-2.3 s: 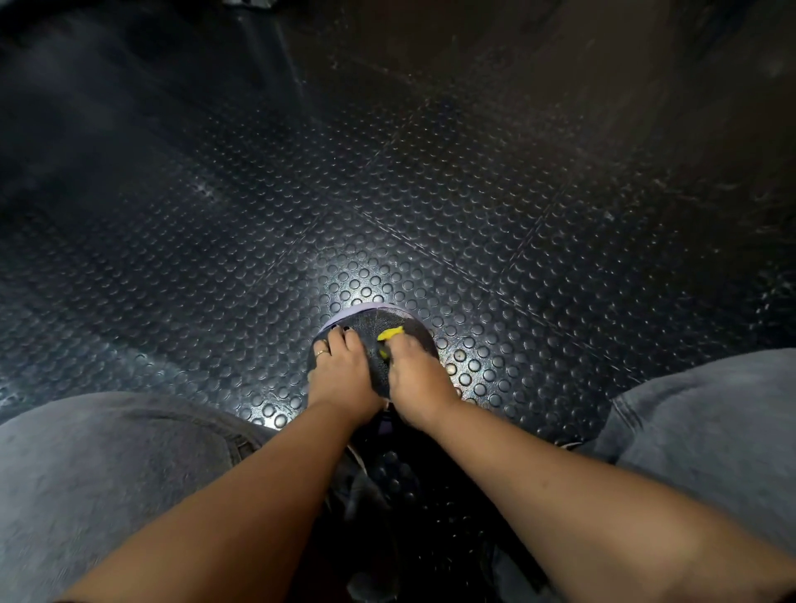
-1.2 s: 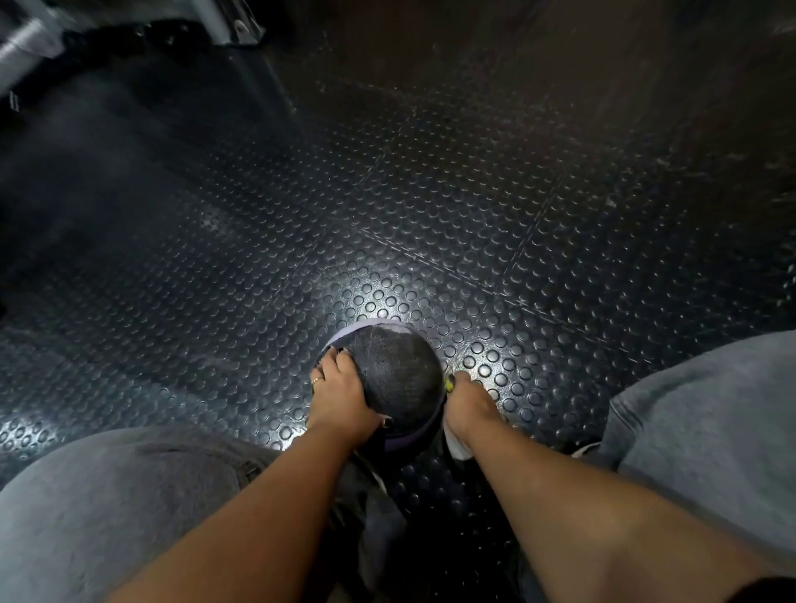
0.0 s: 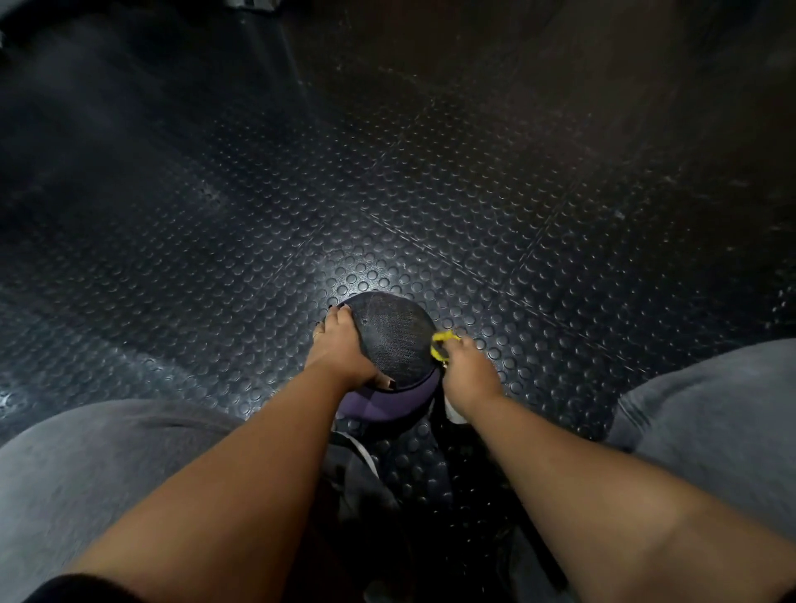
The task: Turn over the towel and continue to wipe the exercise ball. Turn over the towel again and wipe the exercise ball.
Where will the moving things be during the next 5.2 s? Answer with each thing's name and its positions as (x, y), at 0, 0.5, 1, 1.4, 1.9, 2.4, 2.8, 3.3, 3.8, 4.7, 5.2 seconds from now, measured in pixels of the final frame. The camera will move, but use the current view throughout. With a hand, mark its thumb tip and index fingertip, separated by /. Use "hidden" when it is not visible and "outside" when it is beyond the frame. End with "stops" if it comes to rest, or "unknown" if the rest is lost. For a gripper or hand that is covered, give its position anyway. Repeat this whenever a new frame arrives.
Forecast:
black and purple exercise ball: (378, 357) (376, 359) (377, 355) (379, 355) (376, 361) (380, 371) (386, 373) (384, 369) (384, 369) (372, 382) (365, 378)
black and grey towel with yellow trim: (444, 357) (395, 329) (394, 312) (425, 353) (458, 320) (472, 263) (485, 253) (490, 248) (531, 260) (429, 336) (407, 332)
left hand: (394, 388)/(339, 305) (394, 394)/(337, 310) (395, 384)/(340, 306) (396, 387)/(339, 310) (392, 399)/(343, 310) (398, 416)/(358, 319) (394, 415)/(374, 320) (388, 403)/(363, 315) (385, 404)/(360, 316) (380, 399)/(324, 338) (400, 398)/(330, 323)
right hand: (459, 365)/(446, 345) (406, 355)/(392, 331) (406, 342)/(391, 313) (441, 381)/(417, 345) (465, 285)/(452, 288) (505, 238)/(471, 225) (536, 218)/(505, 201) (499, 252)/(522, 193) (511, 241)/(510, 206) (434, 346)/(429, 317) (424, 341)/(402, 309)

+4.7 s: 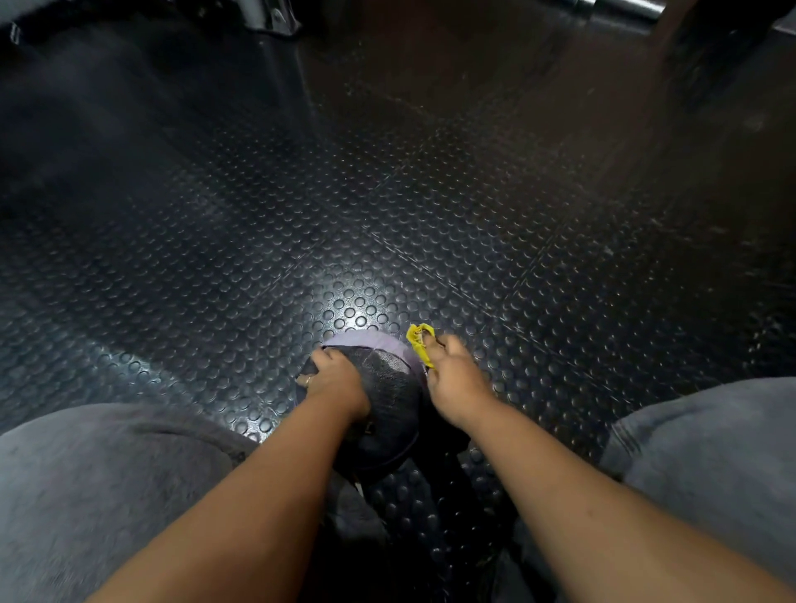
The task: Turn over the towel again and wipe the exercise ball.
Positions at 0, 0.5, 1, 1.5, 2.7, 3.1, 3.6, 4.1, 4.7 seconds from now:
black and purple exercise ball: (366, 397) (360, 392) (363, 393) (365, 394) (377, 391) (374, 385) (380, 384) stops
black and grey towel with yellow trim: (425, 354) (404, 348) (418, 377) (390, 350) (444, 394) (427, 350) (399, 340) (446, 368) (434, 358)
left hand: (373, 414)/(321, 349) (393, 414)/(328, 335) (397, 405)/(334, 332) (399, 415)/(339, 333) (406, 414)/(347, 330) (405, 403)/(342, 326) (414, 400)/(363, 329) (420, 413)/(367, 327) (421, 413)/(361, 330)
right hand: (429, 364)/(426, 335) (421, 358)/(400, 326) (431, 379)/(410, 357) (405, 354)/(384, 334) (451, 391)/(446, 387) (432, 356)/(429, 345) (407, 344)/(396, 326) (459, 379)/(451, 359) (442, 369)/(437, 355)

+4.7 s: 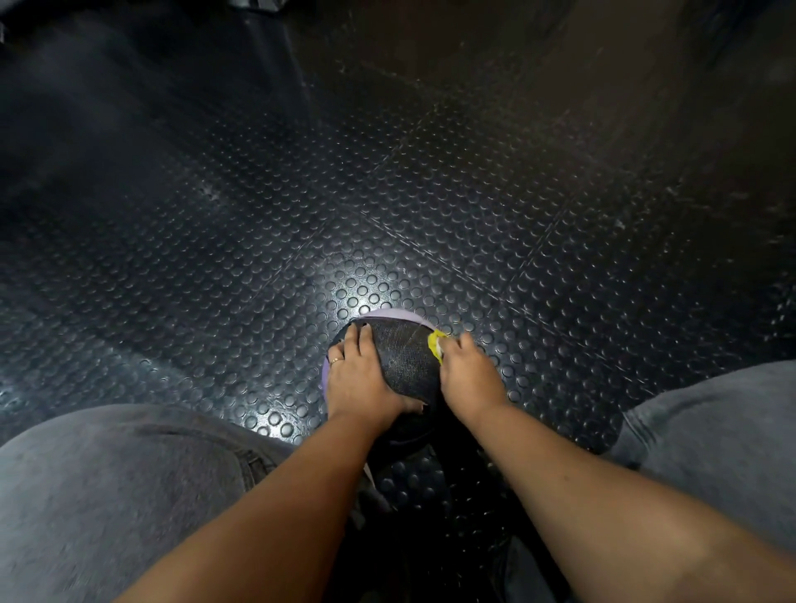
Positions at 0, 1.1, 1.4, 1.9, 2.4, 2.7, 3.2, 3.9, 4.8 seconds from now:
black and grey towel with yellow trim: (438, 347) (404, 366) (476, 373) (430, 363) (405, 360) (453, 353) (448, 358) (460, 379) (406, 360)
left hand: (426, 404)/(361, 322) (416, 384)/(354, 316) (416, 402)/(352, 312) (416, 401)/(348, 311) (412, 390)/(333, 317) (401, 348)/(342, 328) (384, 340)/(339, 330) (399, 357)/(349, 323) (394, 410)/(357, 324)
right hand: (447, 358)/(441, 344) (422, 393)/(402, 378) (486, 383)/(477, 360) (456, 377)/(430, 365) (420, 379)/(409, 361) (462, 359)/(459, 346) (458, 356)/(450, 351) (476, 378)/(465, 376) (420, 361)/(407, 343)

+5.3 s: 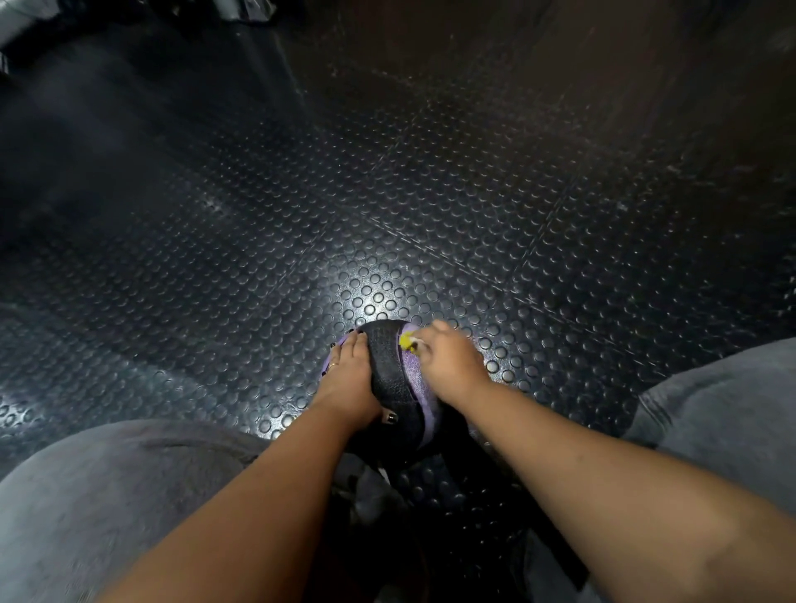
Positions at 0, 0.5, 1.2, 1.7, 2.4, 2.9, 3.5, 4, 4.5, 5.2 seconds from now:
black and purple exercise ball: (386, 387) (387, 392) (388, 392) (393, 389) (393, 390) (390, 388) (391, 389) (389, 387) (393, 385) (388, 354)
black and grey towel with yellow trim: (410, 343) (446, 359) (405, 350) (456, 375) (420, 346) (458, 388) (443, 350) (460, 385) (448, 382) (433, 323)
left hand: (390, 415)/(355, 328) (386, 425)/(359, 336) (385, 420)/(362, 342) (384, 414)/(372, 345) (383, 415)/(374, 343) (368, 410)/(365, 341) (378, 410)/(374, 342) (367, 402)/(368, 340) (377, 396)/(378, 333) (382, 319)/(376, 305)
right hand: (423, 342)/(413, 338) (457, 355)/(449, 360) (414, 353)/(408, 347) (454, 346)/(445, 341) (431, 339)/(424, 340) (449, 350)/(439, 351) (445, 338)/(438, 342) (449, 342)/(439, 340) (436, 341)/(420, 334) (430, 300)/(420, 294)

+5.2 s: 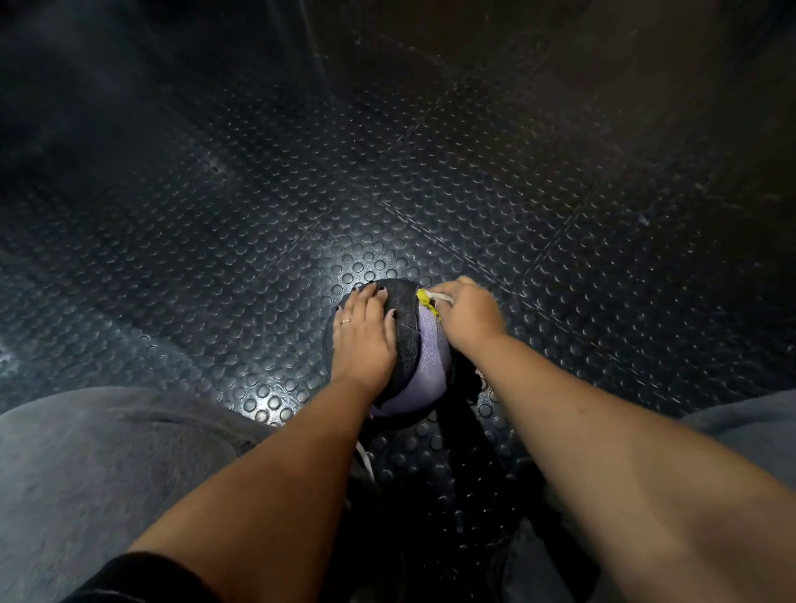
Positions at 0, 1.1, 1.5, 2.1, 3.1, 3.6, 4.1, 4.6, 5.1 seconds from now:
black and purple exercise ball: (389, 348) (386, 338) (384, 334) (381, 340) (377, 330) (365, 343) stops
black and grey towel with yellow trim: (439, 321) (420, 287) (406, 329) (409, 284) (455, 320) (411, 300) (394, 326) (418, 294) (399, 311)
left hand: (387, 311)/(382, 295) (380, 297)/(381, 289) (373, 290)/(375, 280) (377, 304)/(375, 291) (352, 271)/(353, 278) (346, 300)/(340, 295) (354, 300)/(347, 294) (360, 304)/(354, 298) (354, 296)/(347, 290)
right hand: (440, 296)/(429, 288) (428, 278)/(411, 275) (414, 336)/(407, 326) (424, 279)/(407, 277) (462, 311)/(456, 297) (418, 292)/(404, 285) (400, 325)/(392, 319) (424, 285)/(414, 286) (403, 306)/(404, 305)

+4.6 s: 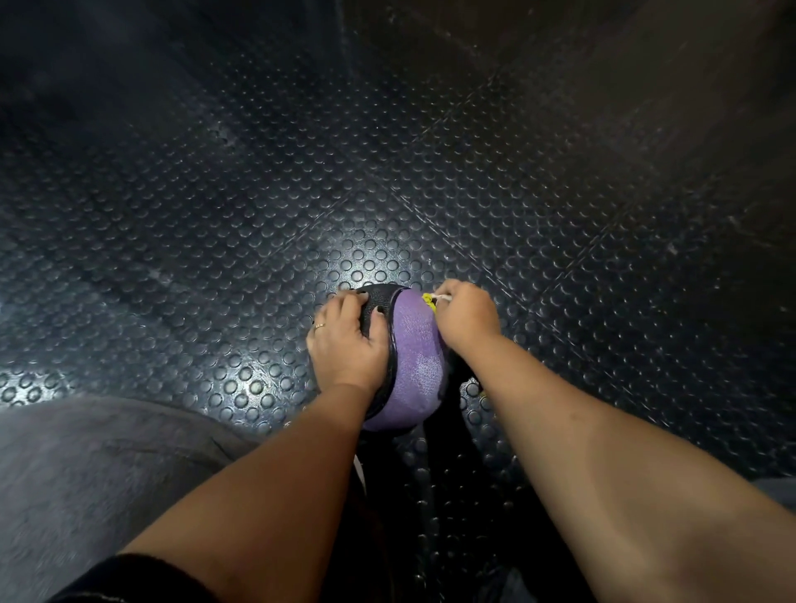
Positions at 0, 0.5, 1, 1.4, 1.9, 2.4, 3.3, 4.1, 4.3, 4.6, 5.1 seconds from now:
black and purple exercise ball: (379, 357) (375, 354) (379, 352) (378, 352) (381, 350) (377, 349) (383, 345) (389, 349) (398, 354) (397, 343) (385, 339)
black and grey towel with yellow trim: (437, 307) (417, 326) (459, 386) (420, 325) (449, 404) (432, 357) (456, 387) (455, 333) (469, 356) (443, 344) (424, 289)
left hand: (375, 313)/(367, 304) (370, 304)/(361, 295) (361, 302)/(355, 293) (361, 300)/(352, 293) (356, 300)/(350, 292) (357, 296)/(348, 292) (358, 290)/(347, 290) (380, 302)/(362, 301) (398, 309)/(376, 310) (394, 283)/(374, 283) (379, 281)/(360, 278)
right hand: (445, 299)/(433, 298) (423, 321)/(423, 320) (458, 339)/(451, 338) (422, 316)/(413, 312) (456, 369)/(451, 371) (429, 325)/(422, 321) (460, 341)/(457, 338) (458, 297)/(446, 294) (469, 312)/(462, 314) (448, 350)/(442, 342) (434, 281)/(425, 280)

